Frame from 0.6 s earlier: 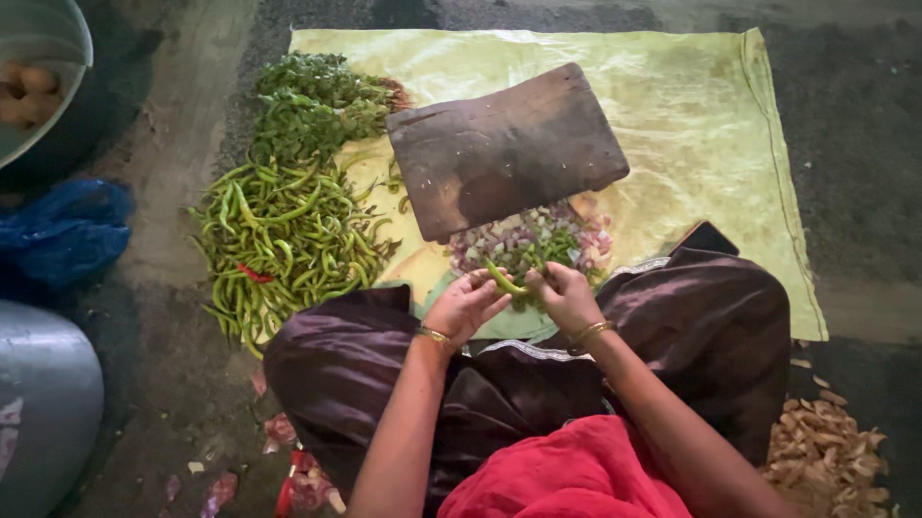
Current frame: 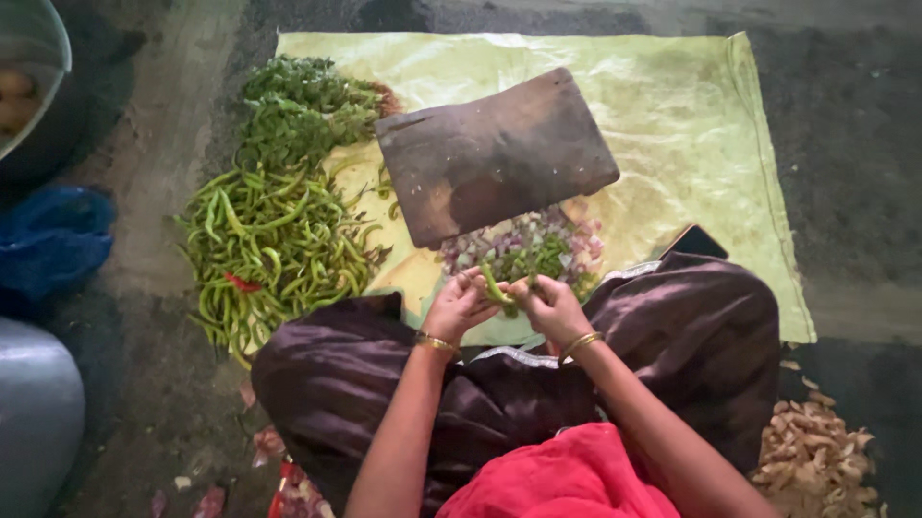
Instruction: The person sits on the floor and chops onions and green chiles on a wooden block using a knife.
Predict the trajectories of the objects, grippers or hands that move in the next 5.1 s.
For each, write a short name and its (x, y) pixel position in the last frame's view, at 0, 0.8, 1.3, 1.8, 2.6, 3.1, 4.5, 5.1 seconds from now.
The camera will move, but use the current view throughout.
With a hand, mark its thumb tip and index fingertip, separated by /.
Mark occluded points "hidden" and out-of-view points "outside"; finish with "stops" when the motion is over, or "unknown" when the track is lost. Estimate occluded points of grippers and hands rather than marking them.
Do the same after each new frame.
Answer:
green chile: (494, 288) (502, 288) (504, 289) (510, 292) (513, 298) (510, 279) (504, 276) (494, 270)
small knife with orange handle: (532, 279) (537, 259) (535, 268) (545, 267) (531, 275) hidden (524, 264) (518, 266)
left hand: (480, 279)/(489, 275) (497, 284)/(503, 275) (490, 276)/(491, 273) (490, 280)/(490, 282) (500, 286)/(498, 286) (492, 276)/(491, 274) (484, 265)/(487, 266) (476, 261)/(479, 263)
right hand: (518, 288)/(510, 292) (525, 282)/(517, 291) (525, 280)/(522, 288) (554, 262)/(544, 272) (530, 293)/(552, 297) (534, 277)/(541, 299) (521, 275)/(524, 288) (522, 268)/(522, 289)

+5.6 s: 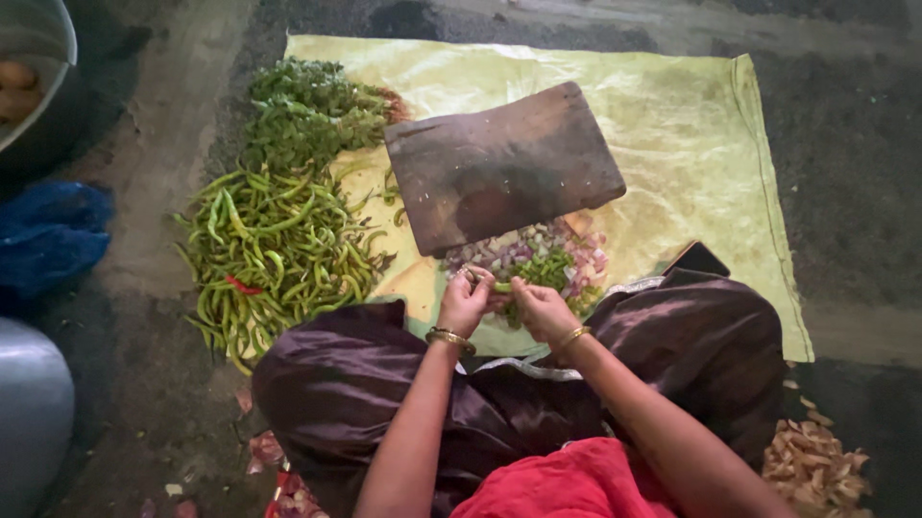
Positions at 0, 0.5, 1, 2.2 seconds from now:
green chile: (501, 288) (500, 284) (510, 281) (524, 287)
left hand: (489, 277)/(488, 278) (488, 274)/(489, 275) (501, 278)/(501, 275) (517, 286)/(517, 284)
right hand: (517, 279)/(520, 304) (513, 280)/(509, 297) (525, 274)/(517, 300) (536, 279)/(526, 301)

